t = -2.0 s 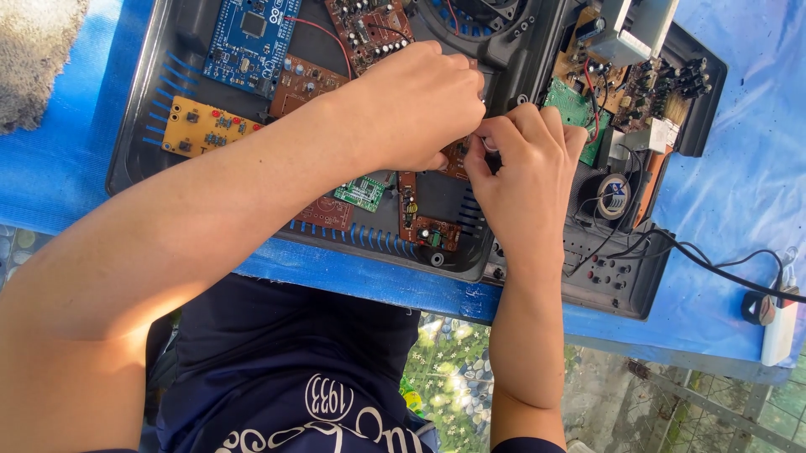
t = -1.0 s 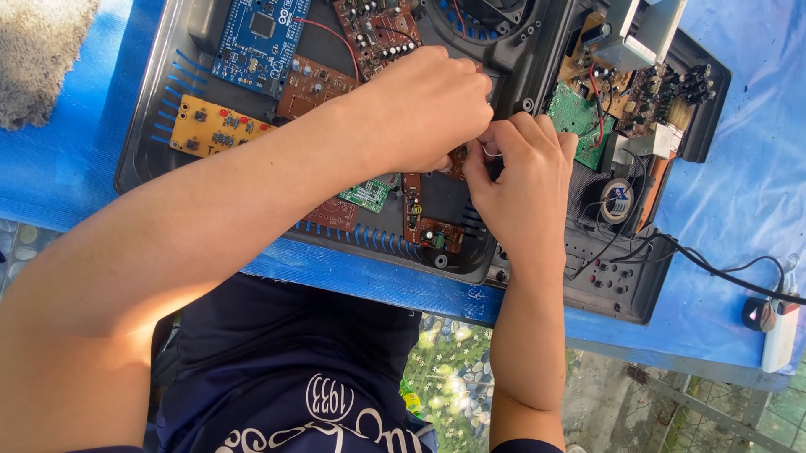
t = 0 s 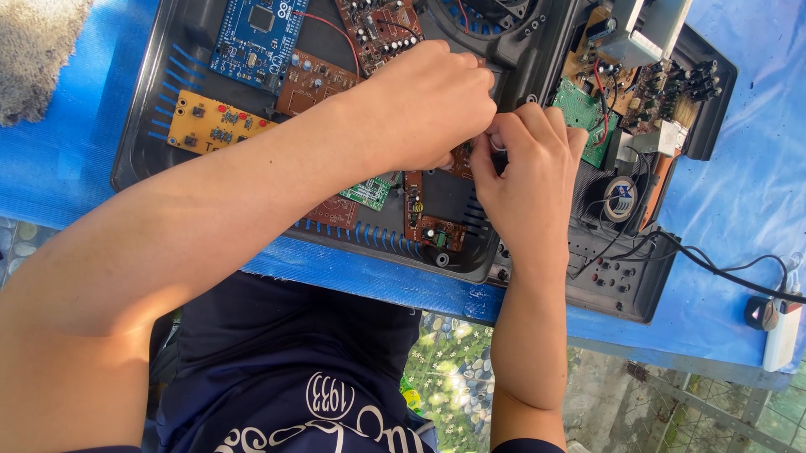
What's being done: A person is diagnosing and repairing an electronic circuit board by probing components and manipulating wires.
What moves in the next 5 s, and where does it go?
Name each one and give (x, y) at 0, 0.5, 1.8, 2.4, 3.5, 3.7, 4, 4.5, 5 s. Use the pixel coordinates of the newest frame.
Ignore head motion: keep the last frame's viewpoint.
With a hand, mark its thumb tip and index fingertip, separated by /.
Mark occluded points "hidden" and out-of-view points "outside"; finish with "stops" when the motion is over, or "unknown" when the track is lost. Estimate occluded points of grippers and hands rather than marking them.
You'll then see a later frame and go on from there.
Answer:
thin white wire: (496, 147) (495, 151) (492, 149) (502, 147) (506, 160) (507, 159) (498, 154) stops
right hand: (484, 135)/(494, 150) (480, 136)/(494, 157) (477, 135)/(493, 160) (487, 133)/(490, 146) (487, 150)/(490, 163) (488, 147)/(494, 162) (485, 144)/(496, 168) (485, 143)/(494, 167) (481, 132)/(490, 156)

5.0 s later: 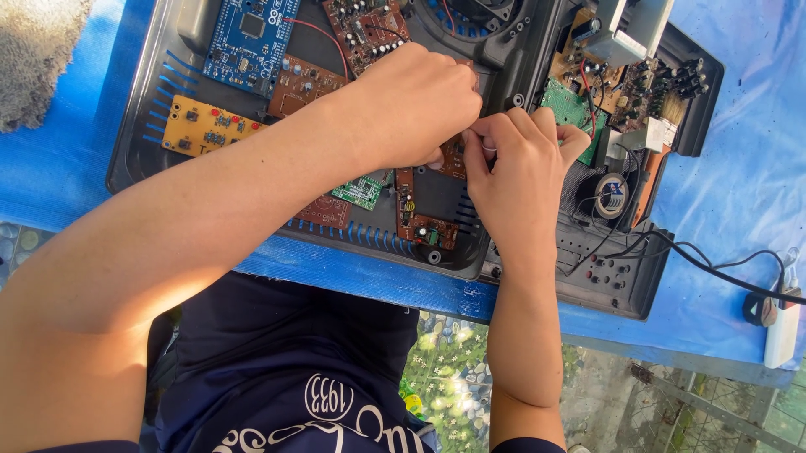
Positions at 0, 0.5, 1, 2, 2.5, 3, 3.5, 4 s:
thin white wire: (487, 148) (491, 148) (483, 153) (478, 118) (485, 110) (482, 120) (485, 113) (478, 120)
left hand: (434, 139)/(438, 119) (433, 148)/(435, 116) (415, 108)/(426, 122) outside/(437, 440) unknown
right hand: (470, 130)/(480, 153) (473, 132)/(476, 149) (469, 140)/(470, 151) (491, 122)/(477, 119) (502, 118)/(484, 113) (498, 121)/(481, 120) (503, 113)/(490, 114) (481, 123)/(480, 124)

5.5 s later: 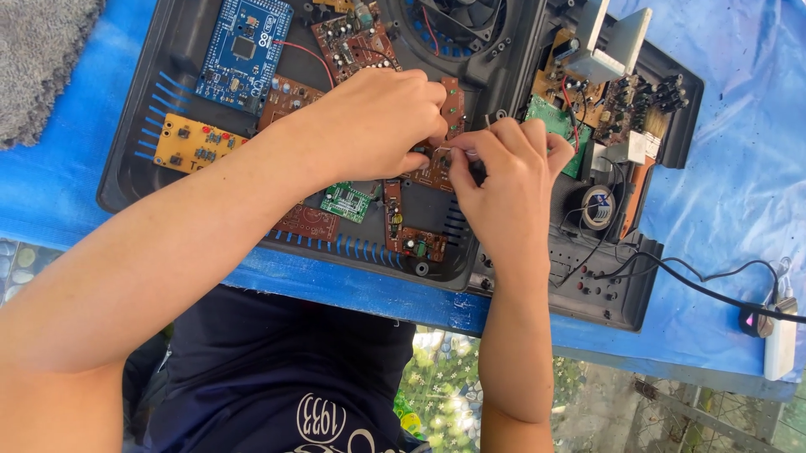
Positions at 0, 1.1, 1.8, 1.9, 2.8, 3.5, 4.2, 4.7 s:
thin white wire: (458, 150) (479, 124) (505, 138) (506, 137) (521, 129) (463, 152) (447, 155) (436, 153)
left hand: (420, 163)/(421, 140) (454, 107)/(439, 105) (469, 113)/(455, 110) (462, 127)/(465, 110) (452, 101)/(444, 102) (416, 141)/(405, 160) (417, 139)/(407, 149) (413, 136)/(403, 142)
right hand: (458, 149)/(452, 150) (491, 125)/(476, 123) (488, 120)/(484, 139) (488, 121)/(486, 139) (507, 119)/(500, 126) (449, 149)/(444, 156) (437, 152)/(430, 153) (433, 153)/(424, 150)

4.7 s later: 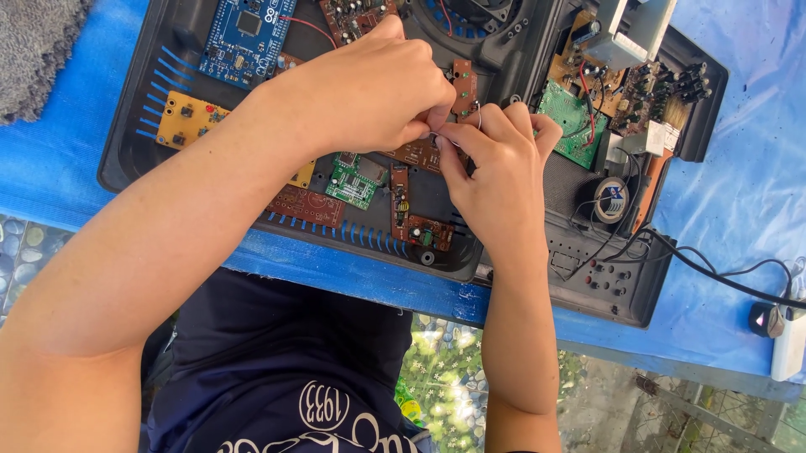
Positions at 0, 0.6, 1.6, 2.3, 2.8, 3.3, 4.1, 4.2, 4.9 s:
thin white wire: (448, 138) (466, 124) (460, 139) (462, 141) (467, 146) (471, 149) (465, 144) (465, 144) (480, 128)
left hand: (425, 120)/(414, 126) (433, 112)/(420, 118) (440, 106)/(423, 122) (432, 98)/(435, 115) (422, 132)/(440, 117) (416, 134)/(436, 115) (431, 138)/(433, 117) (425, 127)/(437, 119) (472, 119)/(459, 140)
right hand: (445, 138)/(436, 134) (476, 126)/(463, 121) (470, 141)/(454, 139) (468, 144)/(456, 143) (469, 148)/(458, 149) (472, 149)/(466, 157) (472, 152)/(463, 154) (473, 153)/(462, 154) (462, 158)/(479, 178)

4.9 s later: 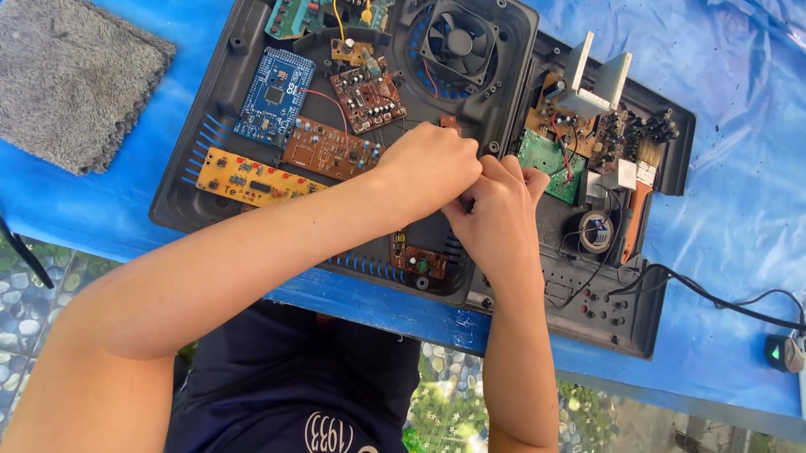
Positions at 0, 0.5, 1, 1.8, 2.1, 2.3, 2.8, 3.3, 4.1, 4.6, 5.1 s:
thin white wire: (466, 169) (475, 159) (476, 162) (472, 164) (472, 163) (472, 161) (471, 161) (471, 159) (469, 151) (460, 145) (462, 140)
left hand: (459, 163)/(448, 180) (453, 160)/(442, 179) (431, 165)/(428, 176) (426, 180)/(426, 174) (427, 179)/(429, 174) (426, 179)/(426, 176) (426, 179)/(424, 176) (425, 177)/(422, 174) (416, 188)/(405, 160) (409, 167)/(407, 168) (408, 168)/(409, 167)
right hand: (451, 195)/(466, 212) (454, 192)/(466, 211) (456, 186)/(452, 197) (450, 186)/(447, 198) (451, 187)/(447, 200) (452, 188)/(449, 200) (450, 189)/(448, 199) (450, 188)/(448, 198) (446, 172)/(439, 174) (445, 164)/(443, 173) (441, 160)/(443, 167)

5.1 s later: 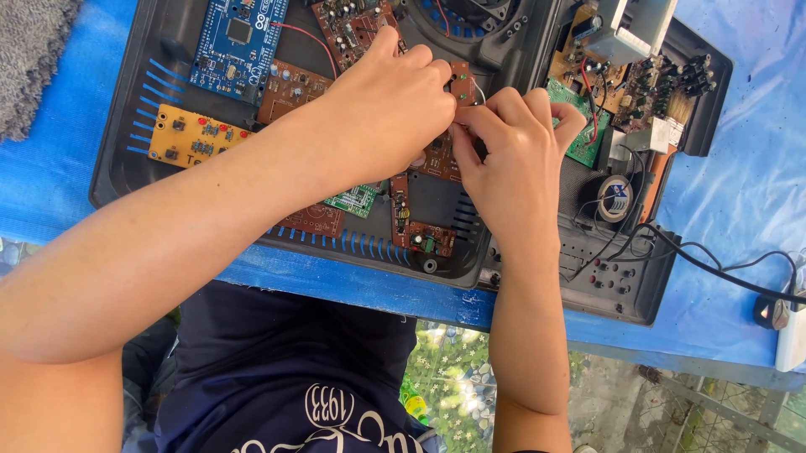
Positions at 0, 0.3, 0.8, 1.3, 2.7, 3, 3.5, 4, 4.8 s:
thin white wire: (480, 93) (470, 95) (464, 100) (473, 104) (470, 102) (476, 95) (466, 90) (463, 88) (472, 117)
left hand: (411, 126)/(412, 125) (412, 124)/(423, 117) (407, 131)/(432, 107) (409, 130)/(431, 106) (408, 136)/(435, 106) (408, 135)/(433, 108) (408, 137)/(435, 105) (410, 129)/(432, 105) (404, 135)/(430, 101)

